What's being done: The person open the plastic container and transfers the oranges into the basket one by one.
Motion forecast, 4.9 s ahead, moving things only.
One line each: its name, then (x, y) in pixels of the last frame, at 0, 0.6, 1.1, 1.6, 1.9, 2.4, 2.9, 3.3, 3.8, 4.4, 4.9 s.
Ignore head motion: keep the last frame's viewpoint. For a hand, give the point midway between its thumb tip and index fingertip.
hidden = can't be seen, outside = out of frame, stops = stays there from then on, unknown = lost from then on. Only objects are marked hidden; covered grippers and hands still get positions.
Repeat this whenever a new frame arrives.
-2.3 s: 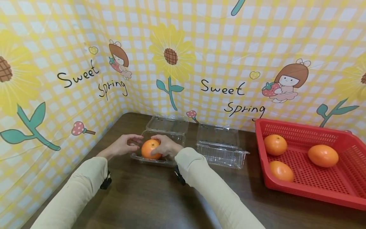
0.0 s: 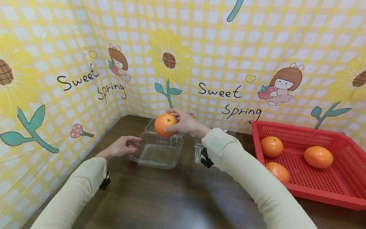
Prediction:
orange: (166, 125) (176, 124) (200, 121) (221, 126) (236, 129) (255, 134) (272, 135) (287, 138) (299, 137) (302, 143) (300, 149)
right hand: (160, 122) (170, 120) (193, 117) (214, 123) (230, 125) (247, 130) (267, 130) (282, 133) (293, 133) (296, 139) unknown

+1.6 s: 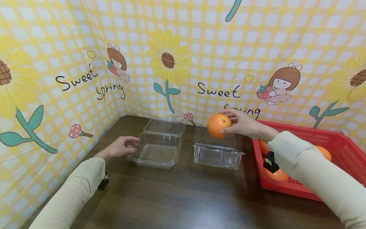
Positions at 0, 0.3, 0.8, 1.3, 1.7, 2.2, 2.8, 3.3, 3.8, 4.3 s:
orange: (220, 126) (235, 129) (253, 133) (271, 135) (285, 138) (297, 136) (300, 143) (298, 148) (296, 153) (288, 163)
right hand: (213, 123) (229, 125) (246, 129) (265, 130) (280, 133) (292, 132) (295, 139) unknown

